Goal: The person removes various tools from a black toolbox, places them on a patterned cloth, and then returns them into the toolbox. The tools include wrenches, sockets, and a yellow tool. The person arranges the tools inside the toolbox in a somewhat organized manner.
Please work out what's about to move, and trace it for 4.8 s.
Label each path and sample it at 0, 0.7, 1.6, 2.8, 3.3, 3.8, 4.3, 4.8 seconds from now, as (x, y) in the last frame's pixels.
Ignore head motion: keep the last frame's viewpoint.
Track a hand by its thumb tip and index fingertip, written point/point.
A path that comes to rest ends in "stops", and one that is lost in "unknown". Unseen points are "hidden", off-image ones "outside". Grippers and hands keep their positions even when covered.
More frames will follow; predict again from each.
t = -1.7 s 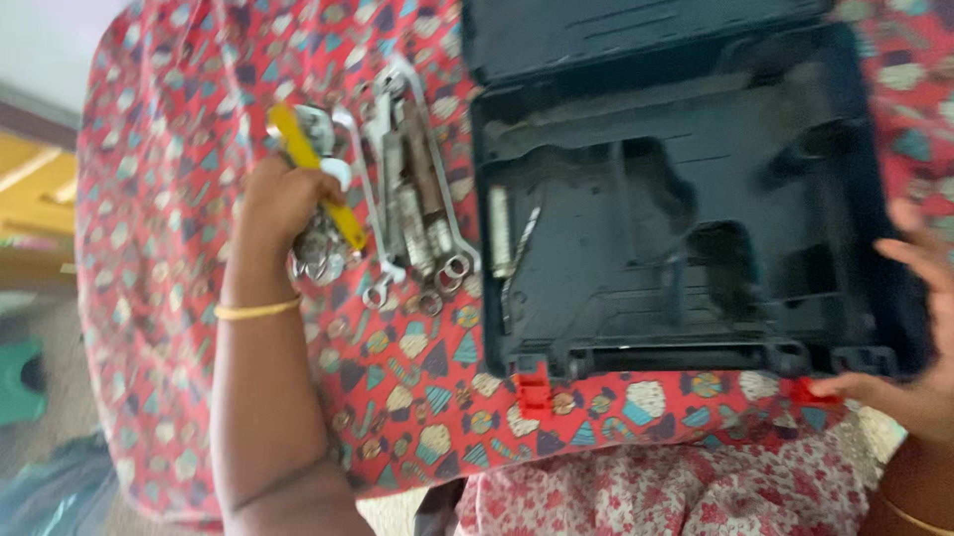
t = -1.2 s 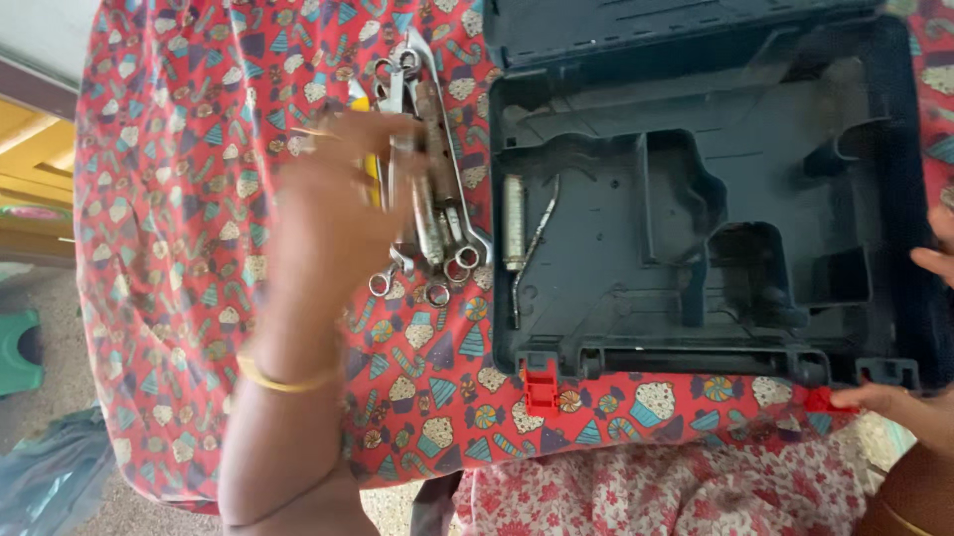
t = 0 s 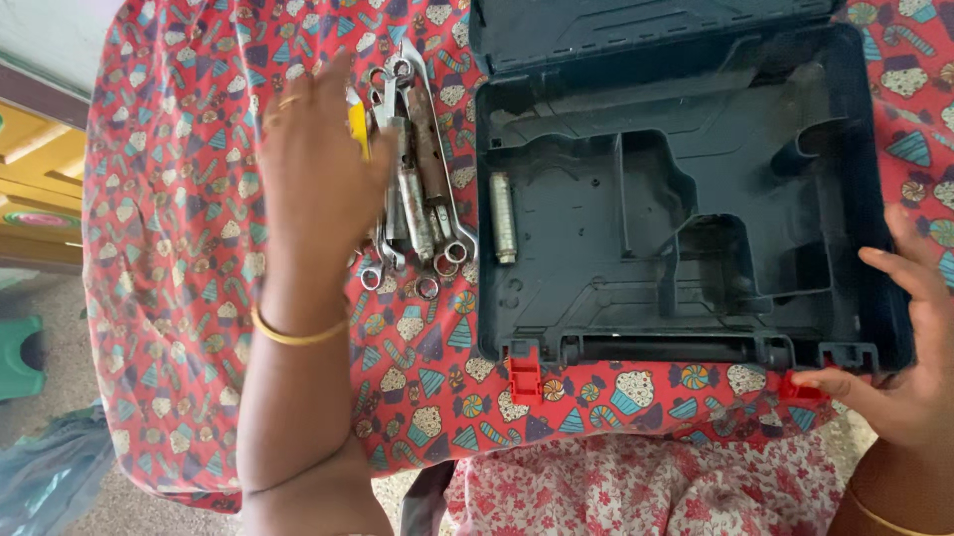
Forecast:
rusty brown tube socket: (426, 144) (426, 144) (426, 144) (451, 81) (775, 186) (746, 196) stops
long grey tube socket: (392, 170) (392, 170) (392, 170) (392, 170) (392, 170) (392, 170) (392, 170) outside
left hand: (397, 136)/(373, 64) (499, 272)/(536, 142) (268, 122)/(254, 99) (491, 176)/outside (825, 250)/(826, 0) (803, 239)/(801, 18) (429, 109)/(361, 56) (455, 22)/outside
right hand: (787, 377)/(873, 253) (888, 247)/(929, 136) outside outside outside outside outside outside

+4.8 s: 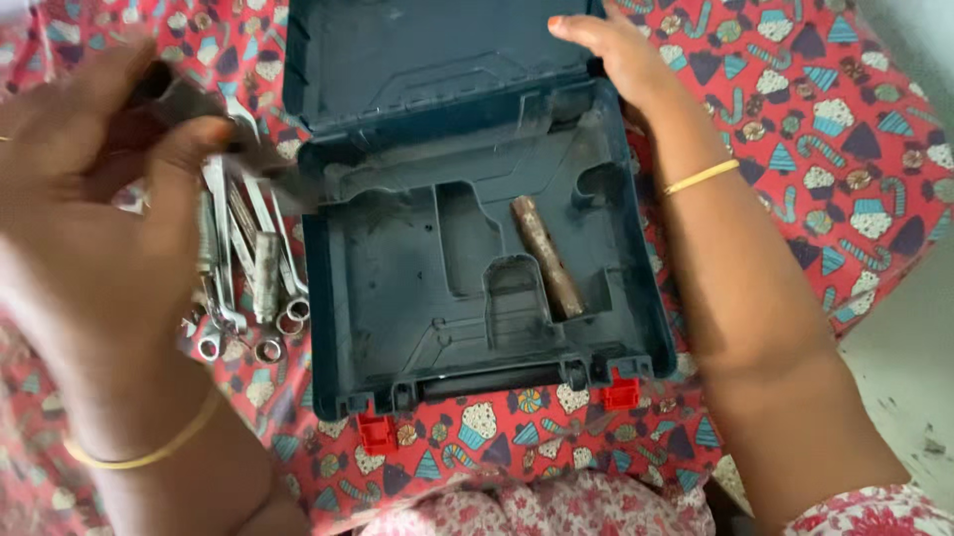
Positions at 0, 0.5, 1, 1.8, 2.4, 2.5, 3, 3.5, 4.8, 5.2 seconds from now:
long grey tube socket: (231, 137) (567, 228) (575, 232) stops
silver ring wrench: hidden hidden hidden (186, 116) (329, 120) (350, 123) (473, 147) (493, 169) stops
tarnished brown ring wrench: hidden hidden hidden hidden hidden hidden (202, 219) (202, 219) (360, 109) (452, 138)
left hand: (228, 156)/(182, 91) (563, 184)/(541, 155) (406, 136)/(411, 97) (195, 157)/(137, 91) (272, 81)/(205, 74) (282, 88)/(223, 56) (385, 163)/(400, 138) (238, 145)/(219, 126) (291, 108)/(187, 60) (363, 153)/(328, 124)
right hand: (563, 37)/(550, 31) (560, 38)/(558, 16) (571, 45)/(563, 42) (606, 48)/(614, 39) (618, 33)/(613, 27) (613, 35)/(614, 28) (600, 45)/(606, 32) (612, 49)/(616, 33) (628, 25)/(622, 13) (625, 24)/(619, 5)

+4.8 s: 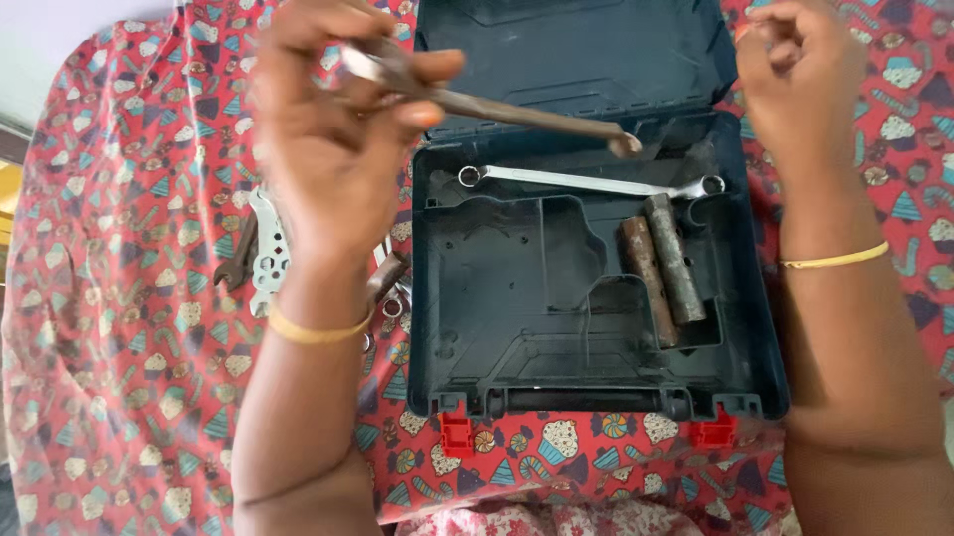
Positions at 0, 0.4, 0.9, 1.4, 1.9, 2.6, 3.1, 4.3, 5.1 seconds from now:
tarnished brown ring wrench: (499, 110) (556, 144) (588, 172) stops
silver ring wrench: hidden hidden (339, 238) (339, 238) (328, 223) (396, 103) (497, 134) (556, 156) (556, 156)
left hand: (433, 104)/(359, 49) (467, 151)/(439, 119) (332, 76)/(328, 62) (344, 160)/(320, 112) (309, 129)/(242, 62) (387, 111)/(289, 33) (410, 133)/(374, 91) (376, 154)/(329, 95) (375, 141)/(347, 126)
right hand: (761, 45)/(757, 31) (759, 44)/(757, 23) (753, 46)/(751, 31) (753, 51)/(750, 39) (752, 50)/(752, 39) (757, 45)/(761, 27) (744, 44)/(754, 21) stops

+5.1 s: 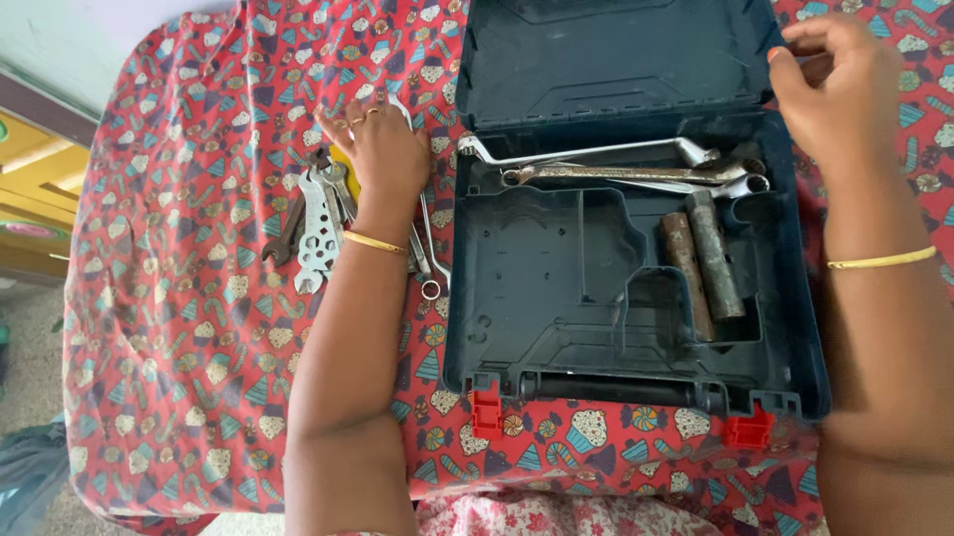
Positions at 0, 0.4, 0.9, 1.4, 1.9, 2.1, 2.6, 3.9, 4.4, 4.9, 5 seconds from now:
large chrome combination wrench: (425, 201) (380, 110) (506, 23) (548, 128) (584, 154) (595, 166) (626, 161) (607, 177) stops
silver ring wrench: (416, 231) (416, 231) (416, 231) (416, 231) (416, 231) (416, 231) (416, 231) (376, 78) (579, 144) stops
left hand: (418, 136)/(393, 120) (364, 36)/(358, 53) (370, 36)/outside (469, 127)/(442, 80) (486, 155)/(454, 105) (517, 168)/(485, 94) (537, 161)/(536, 114) (347, 78)/(358, 48) (509, 104)/(509, 93) (511, 108)/(478, 107) (504, 121)/(464, 133)
right hand: (787, 62)/(791, 47) (782, 62)/(789, 47) (788, 49)/(806, 30) (797, 55)/(806, 34) (802, 59)/(803, 32) (805, 59)/(807, 35) (809, 63)/(813, 42) (789, 65)/(796, 48) (793, 57)/(809, 36) (787, 55)/(799, 28) (782, 52)/(797, 30)

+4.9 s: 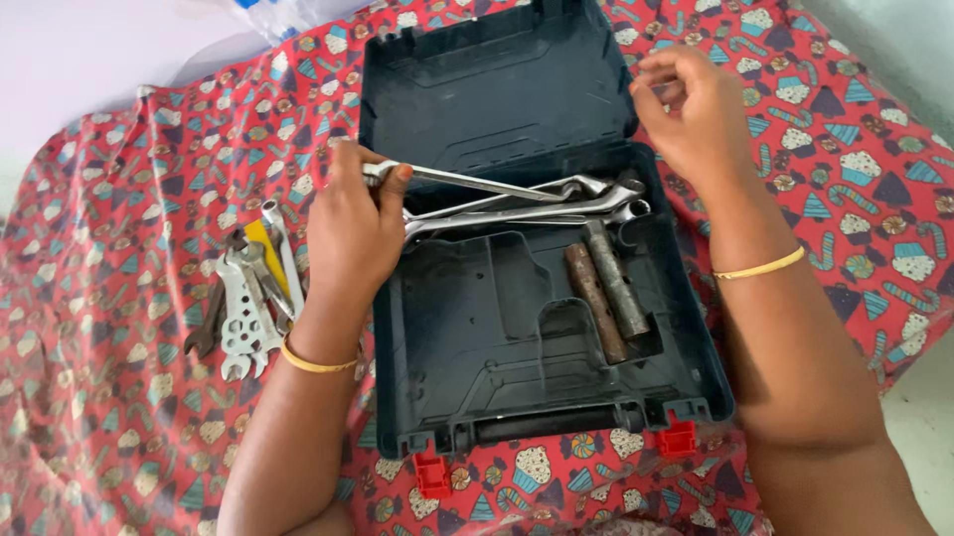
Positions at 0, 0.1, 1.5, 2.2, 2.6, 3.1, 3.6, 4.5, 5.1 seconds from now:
silver ring wrench: (477, 183) (479, 188) (515, 181) stops
silver ring wrench: (288, 268) (288, 268) (288, 268) (288, 268) (281, 306) hidden (390, 189) (459, 183) (516, 183)
left hand: (405, 167)/(376, 170) (404, 178)/(370, 194) (447, 183)/(417, 189) (300, 205)/(260, 178) (293, 201)/(279, 181) (136, 144)/(83, 101) (370, 134)/(343, 102) (362, 177)/(365, 162) (440, 202)/(422, 187)
right hand: (642, 87)/(646, 65) (638, 86)/(645, 66) (582, 182)/(583, 107) (588, 185)/(577, 128) (588, 181)/(581, 127) (585, 173)/(576, 119) (584, 186)/(571, 122) (621, 106)/(619, 73) (608, 120)/(619, 87)

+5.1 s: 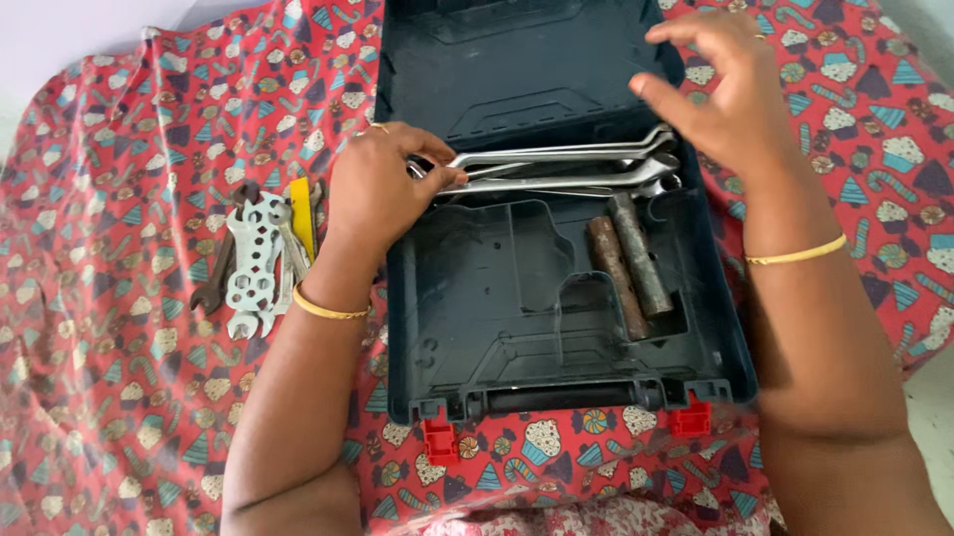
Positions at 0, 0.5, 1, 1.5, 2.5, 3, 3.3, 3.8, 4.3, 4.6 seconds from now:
flat yellow tool: (303, 223) (303, 223) (293, 224) (380, 252) (424, 296) stops
small open-end wrench: (294, 246) (294, 246) (294, 246) (294, 246) (294, 246) (306, 244) (276, 200) (480, 281) (488, 297) (484, 296)
left hand: (463, 167)/(445, 151) (293, 141)/(278, 127) (310, 190)/(292, 140) (376, 174)/(374, 155) (327, 192)/(308, 177) (322, 192)/(297, 174) (287, 142)/(287, 108) (495, 228)/(491, 204) (497, 247)/(483, 225) (314, 171)/(305, 150)
right hand: (645, 86)/(660, 49) (604, 141)/(616, 77) (601, 163)/(611, 102) (605, 160)/(616, 103) (592, 162)/(597, 104) (591, 159)/(585, 106) (591, 160)/(586, 107) (594, 160)/(589, 110) (595, 159)/(590, 104) (598, 157)/(593, 103)

